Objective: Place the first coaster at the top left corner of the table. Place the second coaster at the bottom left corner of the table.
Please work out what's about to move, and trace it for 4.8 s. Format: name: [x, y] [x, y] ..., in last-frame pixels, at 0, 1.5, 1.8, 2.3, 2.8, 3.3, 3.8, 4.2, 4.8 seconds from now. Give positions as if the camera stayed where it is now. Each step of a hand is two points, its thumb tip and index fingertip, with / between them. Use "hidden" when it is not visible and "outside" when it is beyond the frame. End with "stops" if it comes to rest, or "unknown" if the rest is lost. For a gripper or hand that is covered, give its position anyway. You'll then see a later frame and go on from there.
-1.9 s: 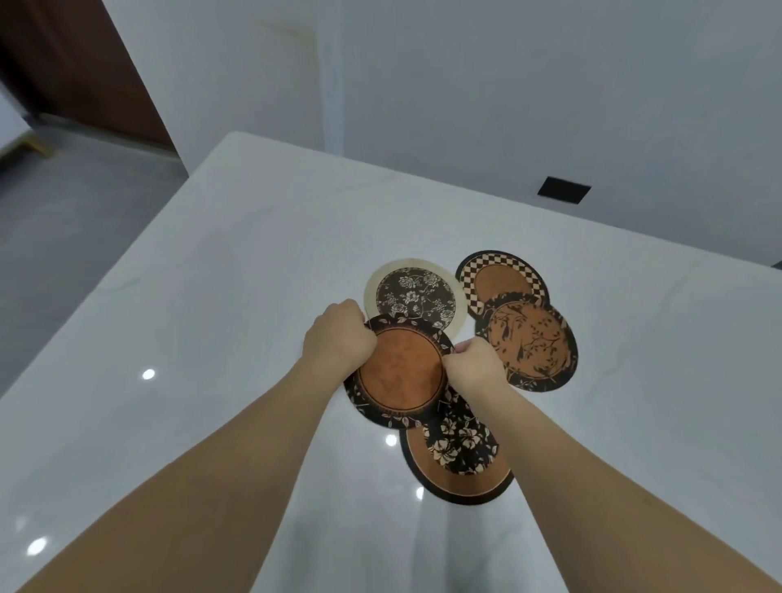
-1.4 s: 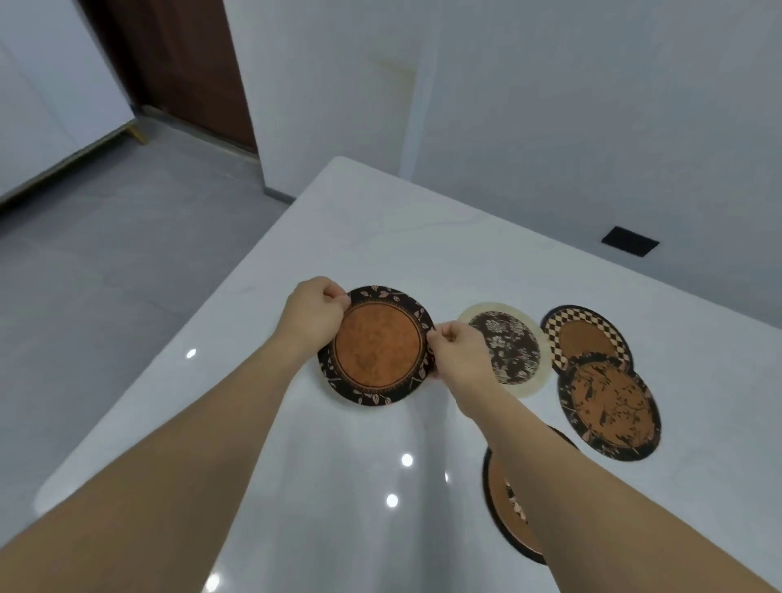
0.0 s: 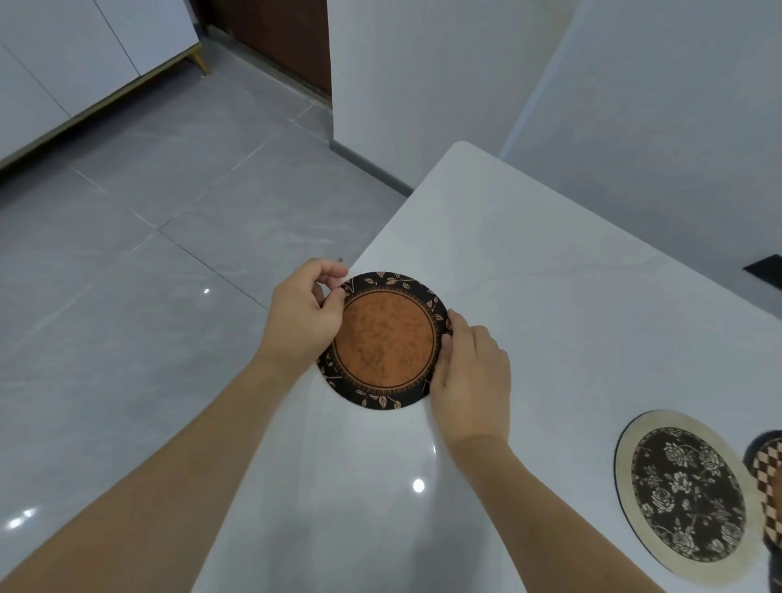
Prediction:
left hand: [340, 289]/[348, 273] [338, 285]/[348, 283] [338, 283]/[346, 278] [338, 281]/[343, 278] [543, 453]/[547, 433] outside outside outside outside
right hand: [452, 341]/[450, 315] [455, 356]/[455, 315] [455, 351]/[455, 318] [460, 345]/[455, 316] outside outside outside outside outside

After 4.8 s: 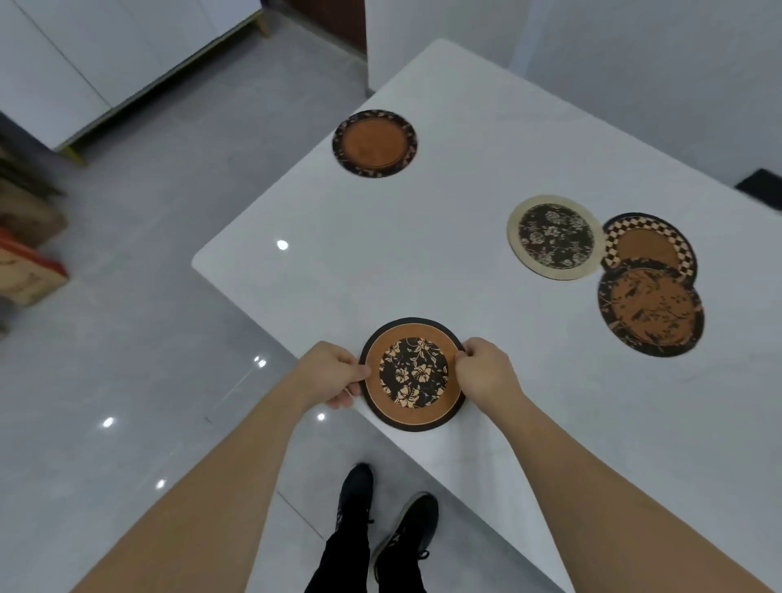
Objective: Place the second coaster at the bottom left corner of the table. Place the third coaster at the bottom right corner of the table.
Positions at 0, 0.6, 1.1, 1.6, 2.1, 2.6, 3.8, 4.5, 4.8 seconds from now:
brown coaster with black floral center: [413, 374] [423, 386] [419, 391] [419, 391] [427, 400] stops
left hand: [368, 370]/[362, 382] [376, 386]/[362, 397] [372, 391]/[354, 402] [376, 391]/[351, 379] [430, 300]/[414, 303] [739, 294]/[767, 226] outside outside outside
right hand: [466, 353]/[459, 364] [473, 365]/[469, 371] [469, 371]/[470, 367] [470, 369]/[478, 357] [558, 349]/[583, 305] outside outside outside outside

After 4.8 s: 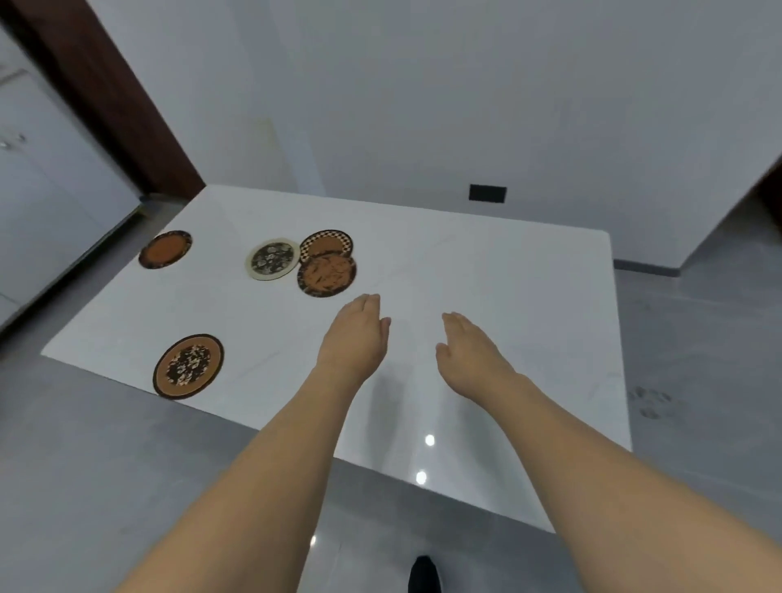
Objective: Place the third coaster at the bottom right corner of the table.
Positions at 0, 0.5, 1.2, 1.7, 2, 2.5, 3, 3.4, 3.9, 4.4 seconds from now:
brown bird-and-branch coaster: [326, 274] [326, 274] [327, 275] [332, 289] [354, 344] [392, 408] [399, 424] [398, 427] stops
left hand: [383, 317]/[373, 301] [303, 296]/[292, 293] [315, 280]/[299, 274] [303, 279]/[300, 279] [317, 337]/[317, 339] [351, 394]/[352, 403] [352, 419]/[353, 427] [351, 418]/[354, 427] [357, 420]/[356, 432] [358, 422]/[356, 433]
right hand: [442, 342]/[449, 312] [357, 294]/[362, 283] [353, 270]/[353, 265] [357, 274]/[353, 270] [383, 323]/[374, 320] [412, 377]/[407, 371] [409, 381]/[407, 384] [412, 384]/[413, 390] stops

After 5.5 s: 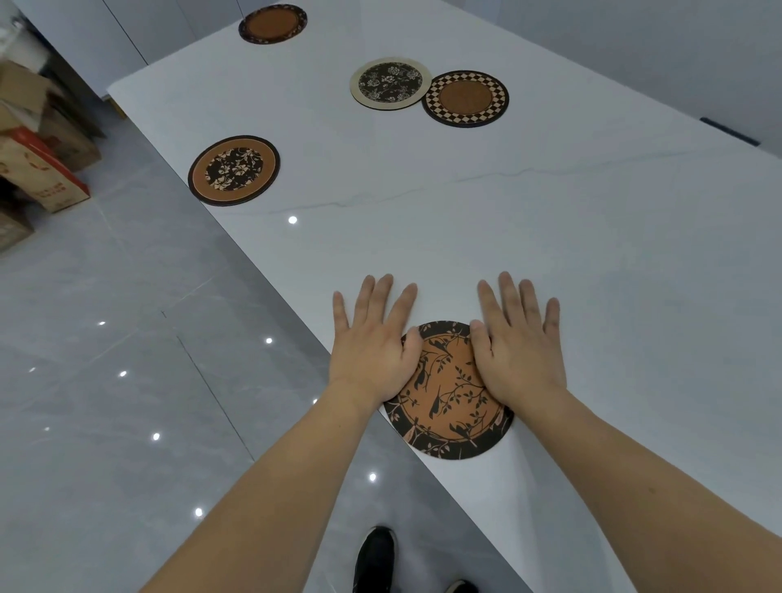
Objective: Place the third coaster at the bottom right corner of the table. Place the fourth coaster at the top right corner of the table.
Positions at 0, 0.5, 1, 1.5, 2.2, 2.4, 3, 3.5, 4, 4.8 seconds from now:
left hand: [412, 324]/[409, 283] [419, 319]/[409, 279] [501, 275]/[467, 194] outside unknown
right hand: [479, 318]/[487, 280] [478, 317]/[487, 279] [695, 349]/[718, 267] unknown

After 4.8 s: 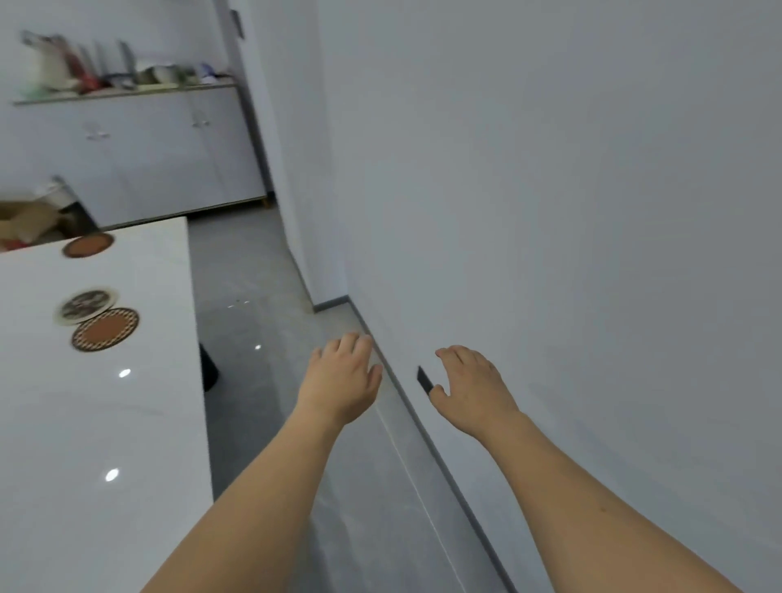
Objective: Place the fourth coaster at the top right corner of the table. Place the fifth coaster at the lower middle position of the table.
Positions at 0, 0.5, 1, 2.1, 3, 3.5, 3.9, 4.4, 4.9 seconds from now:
checkered-rim coaster: [105, 329] [105, 329] [105, 329] [105, 329] [110, 323] [108, 329] [113, 366] [139, 402] [153, 398]
left hand: [377, 363]/[365, 345] [278, 290]/[268, 284] [280, 235]/[272, 233] [130, 254]/[119, 262] [80, 342]/[75, 350] [87, 360]/[89, 357] [93, 408]/[95, 402] [127, 446]/[128, 444] [141, 439]/[142, 439]
right hand: [439, 382]/[439, 350] [330, 290]/[331, 273] [319, 230]/[317, 219] [171, 238]/[159, 238] [116, 305]/[116, 309] [118, 309]/[115, 310] [119, 342]/[114, 343] [136, 377]/[137, 379] [142, 383]/[152, 379]

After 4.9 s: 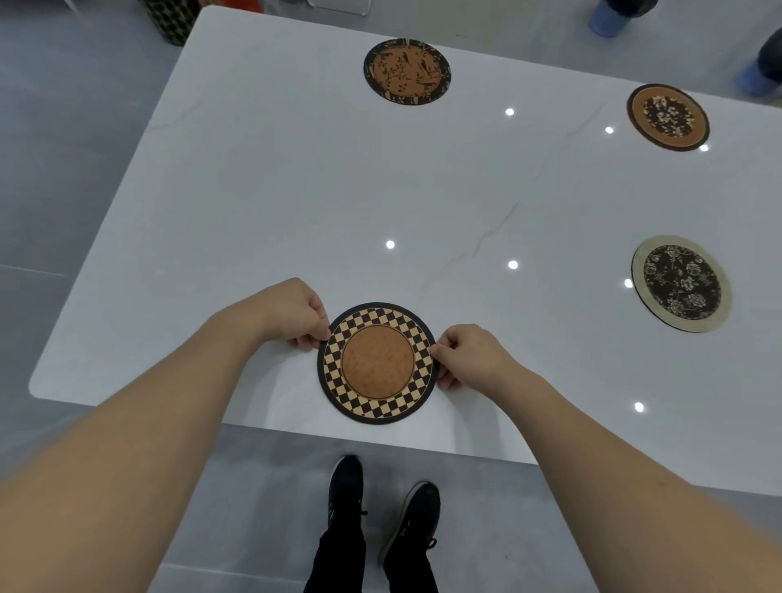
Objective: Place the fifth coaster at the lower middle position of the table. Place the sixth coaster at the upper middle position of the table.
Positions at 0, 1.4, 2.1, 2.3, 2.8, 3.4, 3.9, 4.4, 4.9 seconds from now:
checkered-rim coaster: [378, 362] [370, 379] [381, 374] [381, 374] [381, 374] hidden hidden hidden hidden
cream-rimmed floral coaster: [682, 282] [682, 282] [682, 282] [682, 282] [682, 282] [682, 282] [672, 283] [681, 300] [709, 363]
left hand: [324, 333]/[323, 334] [320, 344]/[321, 346] [350, 317]/[335, 309] [420, 303]/[408, 274] [582, 325]/[569, 288] [664, 264]/[647, 234] [672, 232]/[653, 227] [663, 251]/[662, 254] [687, 310]/[686, 313]
right hand: [436, 345]/[437, 359] [427, 362]/[434, 372] [446, 353]/[459, 353] [504, 351]/[514, 323] [683, 392]/[700, 353] [737, 328]/[749, 309] [734, 295]/[735, 294] [759, 312]/[737, 311] outside/[765, 379]

